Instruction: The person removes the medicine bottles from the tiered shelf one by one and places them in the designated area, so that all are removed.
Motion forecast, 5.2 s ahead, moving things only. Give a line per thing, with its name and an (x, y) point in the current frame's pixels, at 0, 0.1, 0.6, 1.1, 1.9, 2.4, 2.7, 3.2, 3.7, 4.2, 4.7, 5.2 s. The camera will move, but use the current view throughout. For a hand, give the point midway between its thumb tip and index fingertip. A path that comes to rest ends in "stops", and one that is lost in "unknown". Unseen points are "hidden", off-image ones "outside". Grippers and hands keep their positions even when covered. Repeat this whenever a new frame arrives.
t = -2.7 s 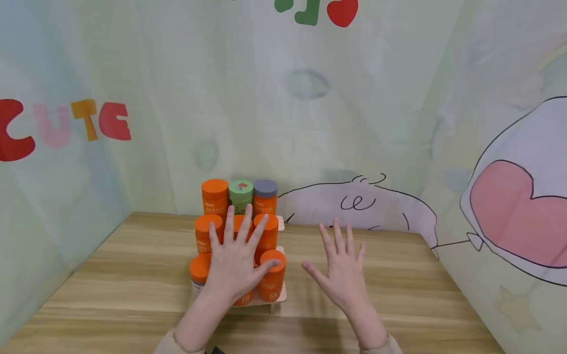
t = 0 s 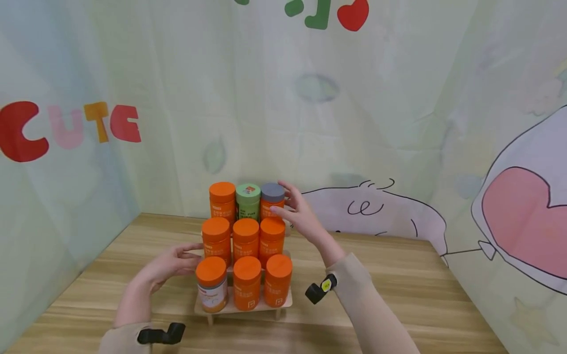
orange bottle with gray lid: (272, 203) (272, 202) (274, 202) (304, 209) (305, 254) (302, 262) stops
right hand: (265, 194) (265, 194) (266, 196) (296, 196) (296, 241) (293, 249) (294, 251) (301, 229) (286, 195) (254, 179) (238, 194) (238, 196)

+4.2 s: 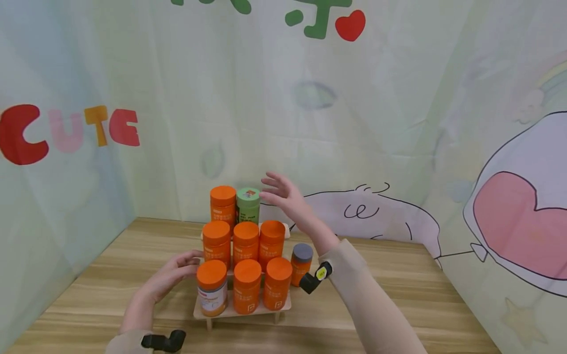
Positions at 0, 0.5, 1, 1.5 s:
green bottle: (248, 206) (249, 207) (249, 208) (260, 202)
right hand: (254, 183) (238, 197) (238, 199) (252, 190)

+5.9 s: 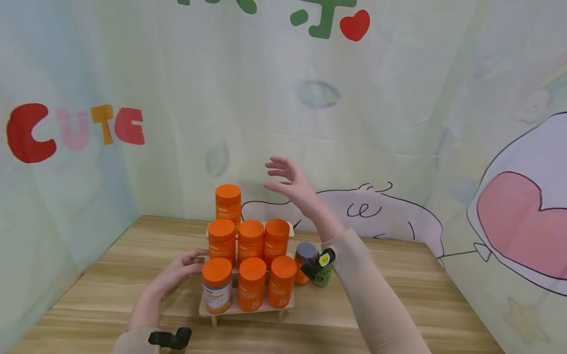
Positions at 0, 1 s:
right hand: (258, 171) (217, 194)

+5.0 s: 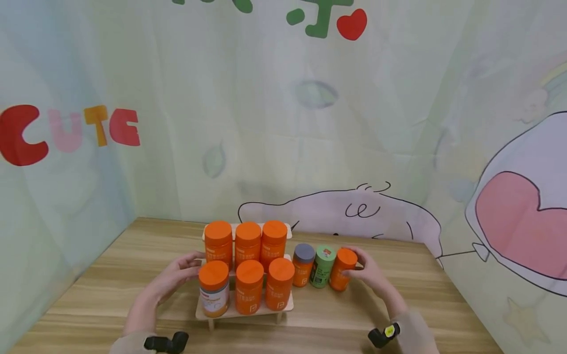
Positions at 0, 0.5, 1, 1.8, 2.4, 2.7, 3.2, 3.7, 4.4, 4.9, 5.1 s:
orange bottle with orange lid: (273, 244) (273, 244) (273, 244) (273, 244) (273, 244) (273, 245) (273, 244) (287, 240) (343, 232) (372, 236) (375, 242)
right hand: (330, 258) (333, 249) (324, 226) (274, 219) (261, 227) (260, 231) (260, 232) (274, 227) (330, 217) (358, 222) (362, 228)

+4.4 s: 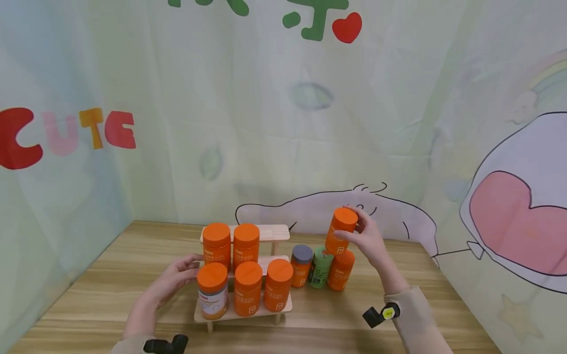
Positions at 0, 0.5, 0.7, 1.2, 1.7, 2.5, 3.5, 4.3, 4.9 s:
orange bottle with orange lid: (340, 232) (369, 235) (372, 241) (365, 265) (361, 272) stops
right hand: (328, 218) (355, 222) (360, 228) (351, 251) (348, 259) (348, 248) (310, 203) (256, 208) (237, 223)

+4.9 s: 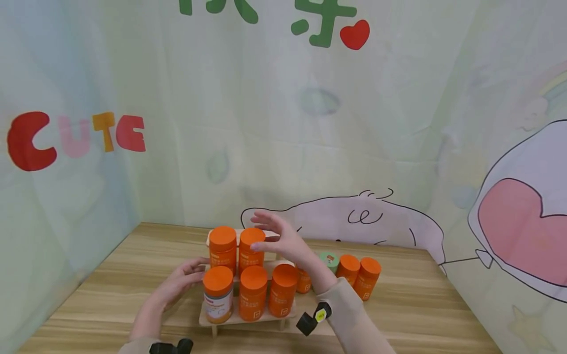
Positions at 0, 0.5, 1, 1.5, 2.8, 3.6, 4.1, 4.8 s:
orange bottle with orange lid: (252, 252) (252, 251) (252, 251) (252, 251) (263, 244) (285, 241) (300, 241) (324, 240)
right hand: (243, 227) (238, 235) (238, 241) (238, 241) (251, 232) (272, 229) (288, 228) (312, 227)

